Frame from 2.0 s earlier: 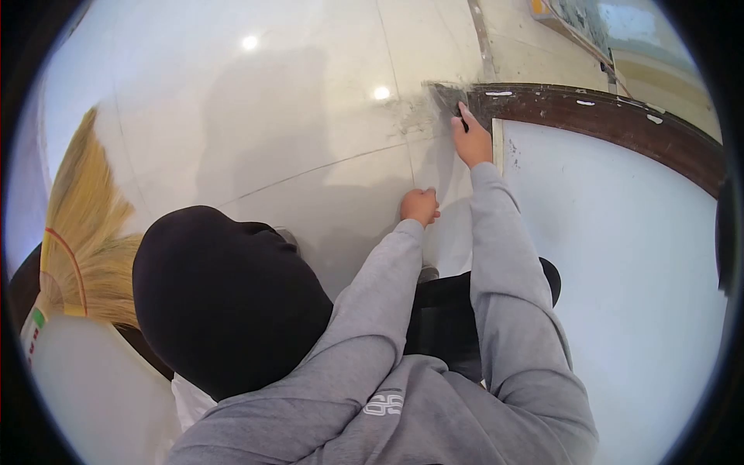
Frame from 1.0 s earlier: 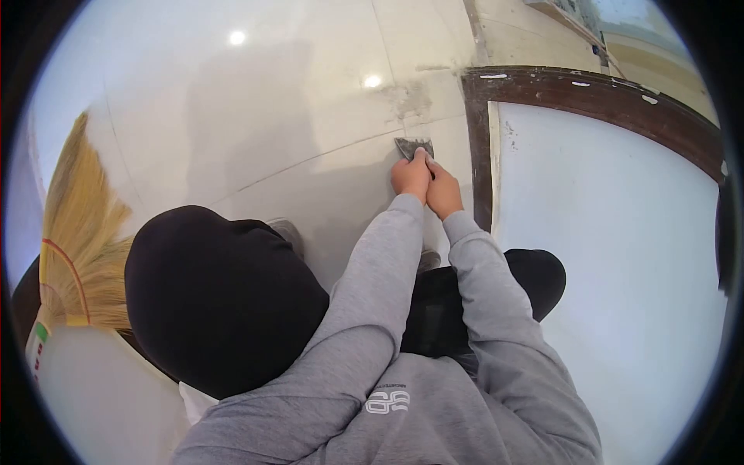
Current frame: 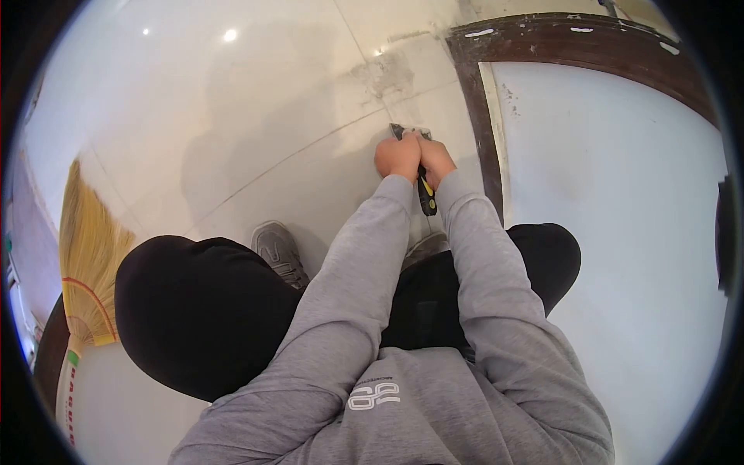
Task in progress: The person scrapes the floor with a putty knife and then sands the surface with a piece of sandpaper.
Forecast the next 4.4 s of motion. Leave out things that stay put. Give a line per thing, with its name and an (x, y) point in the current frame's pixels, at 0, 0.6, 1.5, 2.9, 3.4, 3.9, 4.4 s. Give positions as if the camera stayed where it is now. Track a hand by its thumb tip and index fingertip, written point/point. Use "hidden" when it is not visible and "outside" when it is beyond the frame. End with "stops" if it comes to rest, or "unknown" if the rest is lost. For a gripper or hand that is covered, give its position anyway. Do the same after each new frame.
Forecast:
putty knife with black and yellow handle: (421, 166) (417, 174) (414, 166) (424, 166) (423, 171) (430, 160) (426, 141)
left hand: (409, 133)/(404, 147) (407, 138)/(398, 150) (408, 132)/(399, 145) (415, 128)/(411, 143) (410, 136)/(416, 157) (416, 145)/(428, 160) (413, 127)/(422, 142)
right hand: (413, 130)/(403, 142) (410, 137)/(402, 145) (410, 128)/(400, 137) (412, 130)/(405, 137) (415, 133)/(412, 144) (424, 144)/(433, 164) (420, 127)/(428, 143)

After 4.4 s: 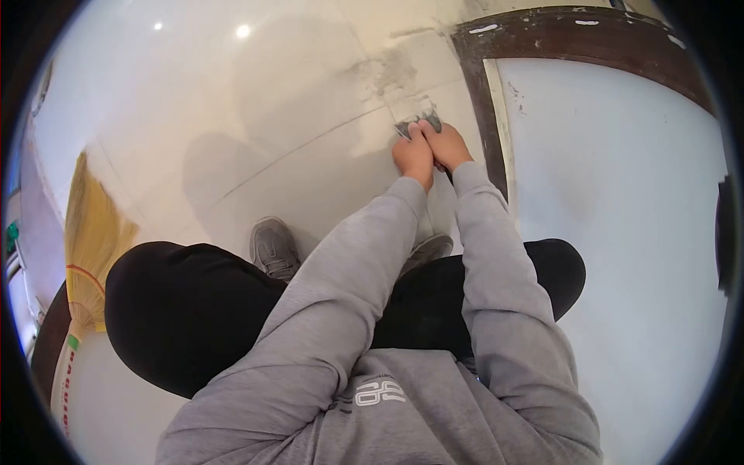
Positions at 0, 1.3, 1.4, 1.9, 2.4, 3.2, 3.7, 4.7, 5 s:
putty knife with black and yellow handle: (427, 137) (425, 89) (431, 96) (410, 113) (389, 121) (356, 135) (345, 85) (354, 110) (394, 67)
left hand: (412, 123)/(422, 138) (326, 103)/(343, 117) (318, 97)/(334, 110) (441, 71)/(456, 93) (471, 63)/(482, 97) (453, 24)/(468, 57) outside/(462, 33) outside/(515, 46) outside/(499, 36)
right hand: (420, 123)/(430, 140) (417, 72)/(426, 99) (425, 71)/(432, 101) (412, 110)/(426, 119) (387, 96)/(385, 117) (351, 117)/(348, 131) (339, 82)/(356, 89) (340, 107)/(355, 95) (386, 63)/(396, 47)

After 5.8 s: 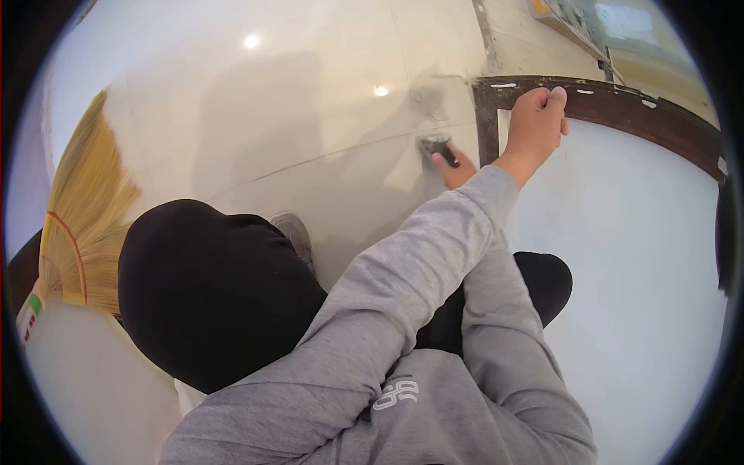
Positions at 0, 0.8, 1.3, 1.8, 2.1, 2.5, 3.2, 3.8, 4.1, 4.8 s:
putty knife with black and yellow handle: (442, 151) (434, 137) (451, 164) (429, 180) (428, 180) (421, 183) (424, 176) (425, 175) (422, 179) (433, 183)
left hand: (560, 89)/(558, 119) (551, 94)/(553, 117) (436, 133)/(424, 141) (429, 151)/(431, 168) (422, 150)/(424, 168) (412, 150)/(406, 166) (419, 148)/(409, 163) (421, 147)/(417, 160) (420, 149)/(416, 163) (428, 151)/(430, 160)
right hand: (434, 158)/(450, 145) (429, 138)/(446, 121) (446, 146)/(446, 151) (425, 155)/(417, 169) (427, 153)/(420, 170) (421, 153)/(414, 169) (421, 145)/(417, 161) (423, 148)/(421, 162) (421, 151)/(410, 161) (427, 152)/(429, 166)

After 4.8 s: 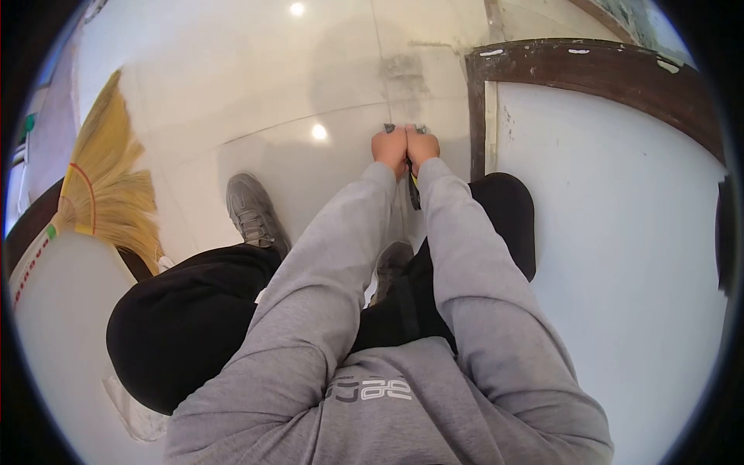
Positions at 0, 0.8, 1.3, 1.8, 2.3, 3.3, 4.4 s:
putty knife with black and yellow handle: (408, 160) (406, 159) (406, 152) (407, 153) (411, 156) (422, 139) (408, 136)
left hand: (401, 124)/(405, 135) (398, 124)/(389, 135) (400, 130)/(397, 140) (401, 136)/(393, 140) (403, 121)/(395, 131) (415, 109)/(406, 118) (398, 99)/(393, 113)
right hand: (406, 126)/(412, 142) (406, 116)/(401, 128) (403, 113)/(401, 126) (402, 118)/(398, 129) (406, 122)/(408, 131) (419, 104)/(412, 117) (403, 98)/(404, 114)

